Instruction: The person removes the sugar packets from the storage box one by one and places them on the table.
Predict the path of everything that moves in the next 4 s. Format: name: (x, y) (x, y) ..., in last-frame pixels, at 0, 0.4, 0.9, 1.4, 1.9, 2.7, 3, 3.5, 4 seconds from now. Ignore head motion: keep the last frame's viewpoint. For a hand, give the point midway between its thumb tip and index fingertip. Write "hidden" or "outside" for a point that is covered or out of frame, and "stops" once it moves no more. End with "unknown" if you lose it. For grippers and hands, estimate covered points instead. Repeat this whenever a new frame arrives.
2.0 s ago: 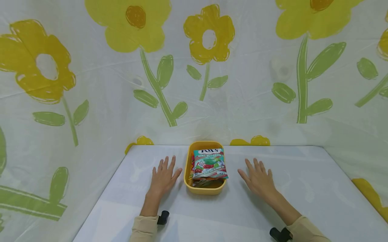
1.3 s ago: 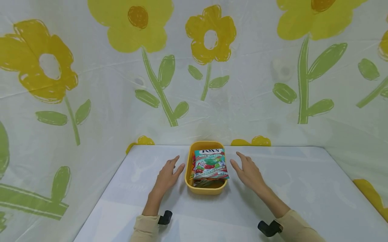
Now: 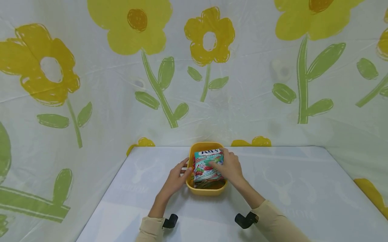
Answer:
right hand: (214, 157) (208, 158) (206, 158) (205, 158) (206, 158) (208, 155) (209, 153) (213, 151) (219, 148)

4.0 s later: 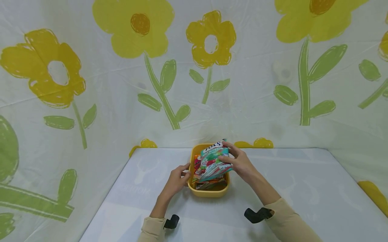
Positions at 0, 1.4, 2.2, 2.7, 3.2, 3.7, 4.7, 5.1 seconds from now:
teal Fox's mint candy packet: (215, 162) (236, 155) (246, 154) (246, 158) (243, 162) (242, 162) (242, 166) (243, 166)
right hand: (220, 150) (243, 145) (253, 145) (253, 149) (246, 151) (246, 153) (245, 160) (246, 162)

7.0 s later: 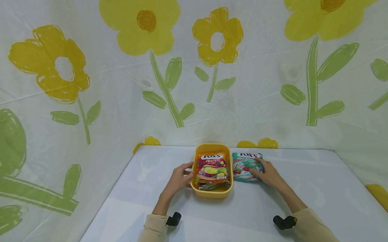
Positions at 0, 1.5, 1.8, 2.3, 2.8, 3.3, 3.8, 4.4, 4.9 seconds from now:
right hand: (252, 165) (231, 158) (222, 158) (211, 163) (208, 163) (209, 164) (207, 165) (204, 163) (201, 162)

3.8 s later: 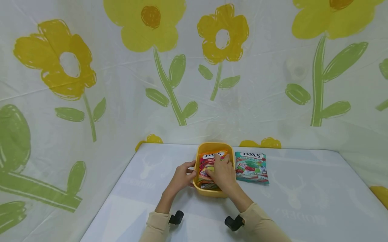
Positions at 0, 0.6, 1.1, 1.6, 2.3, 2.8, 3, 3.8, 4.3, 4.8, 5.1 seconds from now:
right hand: (210, 164) (207, 162) (204, 161) (208, 158) (212, 158) (213, 157) (213, 157) (213, 154) (214, 155) (218, 154) (221, 154)

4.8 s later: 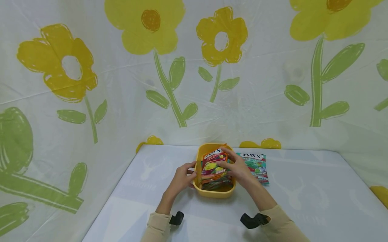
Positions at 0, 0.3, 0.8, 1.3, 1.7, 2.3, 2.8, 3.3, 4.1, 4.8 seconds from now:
orange Fox's fruit candy packet: (215, 165) (217, 164) (223, 163) (233, 163) (241, 164) (251, 163) (259, 163) (268, 161) (282, 164) (283, 168)
right hand: (218, 155) (220, 155) (228, 155) (239, 154) (248, 154) (260, 154) (270, 154) (279, 154) (295, 157) (295, 160)

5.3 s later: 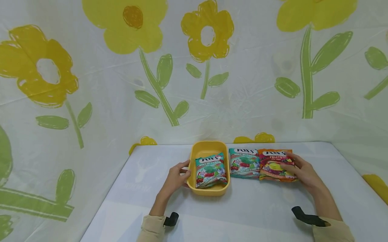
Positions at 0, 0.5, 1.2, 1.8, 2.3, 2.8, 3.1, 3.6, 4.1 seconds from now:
right hand: (284, 157) (279, 160) (279, 161) (281, 162) (281, 162) (279, 164) (269, 164) (251, 164) (236, 161)

